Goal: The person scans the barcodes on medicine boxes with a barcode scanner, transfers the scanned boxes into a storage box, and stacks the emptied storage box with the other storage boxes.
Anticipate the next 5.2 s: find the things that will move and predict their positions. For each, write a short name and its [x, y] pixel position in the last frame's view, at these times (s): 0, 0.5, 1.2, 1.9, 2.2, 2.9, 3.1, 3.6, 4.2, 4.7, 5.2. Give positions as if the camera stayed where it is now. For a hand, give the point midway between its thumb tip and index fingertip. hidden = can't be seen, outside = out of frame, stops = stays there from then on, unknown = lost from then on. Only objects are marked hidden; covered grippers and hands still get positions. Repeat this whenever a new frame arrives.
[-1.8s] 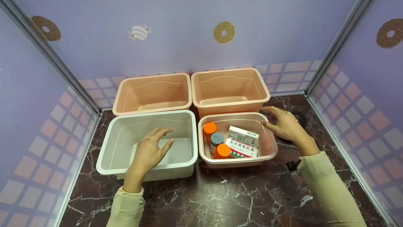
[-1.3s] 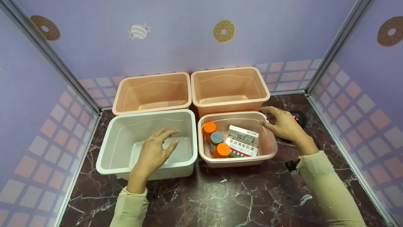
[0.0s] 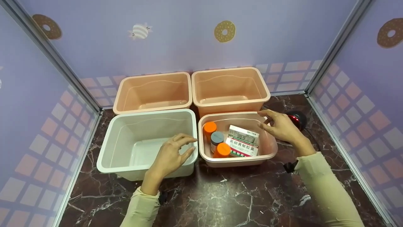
left hand: [194, 142] [198, 143] [206, 146] [214, 149] [218, 150] [222, 154] [224, 156] [226, 158] [226, 157] [224, 158] [222, 158]
right hand: [255, 116] [254, 117] [252, 118] [250, 119] [250, 120] [247, 122] [246, 122] [245, 123] [242, 124] [241, 126] [240, 128]

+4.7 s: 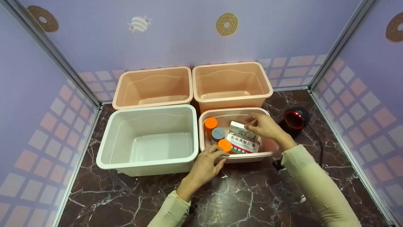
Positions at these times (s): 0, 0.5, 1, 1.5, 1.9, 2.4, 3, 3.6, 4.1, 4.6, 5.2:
white medicine box with black print: [244, 131] [244, 131] [244, 131] [244, 130] [244, 130] [244, 131] [244, 130] [244, 129] [246, 126] [250, 123] [257, 119]
right hand: [243, 122] [242, 125] [241, 125] [240, 124] [241, 123] [241, 124] [241, 126] [242, 124] [246, 120] [250, 119] [259, 115]

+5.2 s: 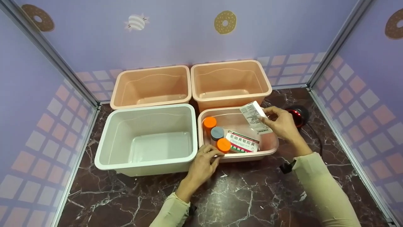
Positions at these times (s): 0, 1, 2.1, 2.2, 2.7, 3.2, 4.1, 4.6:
white medicine box with black print: [256, 118] [275, 114] [293, 118] [294, 119] [296, 120] [294, 120] [293, 121] [291, 126]
right hand: [259, 113] [279, 109] [297, 116] [297, 116] [298, 118] [296, 119] [294, 121] [293, 124]

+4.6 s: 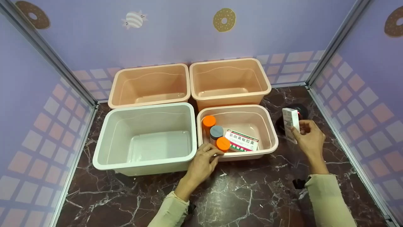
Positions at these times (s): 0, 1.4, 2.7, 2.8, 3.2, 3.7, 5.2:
white medicine box with black print: [291, 125] [289, 133] [285, 135] [285, 134] [287, 129] [290, 120] [290, 114]
right hand: [293, 122] [292, 128] [288, 130] [289, 129] [291, 124] [294, 115] [294, 110]

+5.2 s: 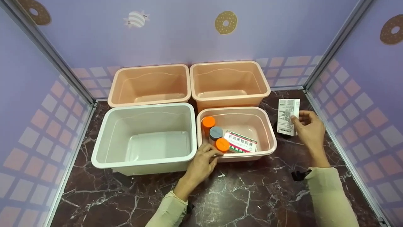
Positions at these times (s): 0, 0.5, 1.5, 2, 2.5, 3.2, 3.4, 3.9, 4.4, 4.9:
white medicine box with black print: [288, 117] [286, 113] [273, 97] [270, 92] [265, 87] [255, 82] [252, 82] [246, 85] [243, 88] [241, 90]
right hand: [293, 112] [290, 108] [276, 93] [273, 88] [269, 84] [260, 80] [256, 81] [250, 83] [247, 86] [245, 87]

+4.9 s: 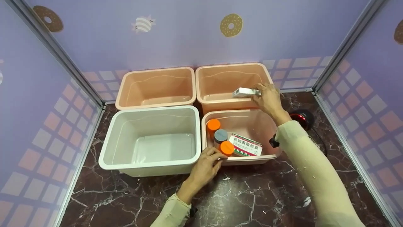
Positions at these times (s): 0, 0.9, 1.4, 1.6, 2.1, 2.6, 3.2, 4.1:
right hand: [250, 90] [250, 93] [250, 96] [251, 98] [250, 106] [248, 114] [245, 122] [242, 129]

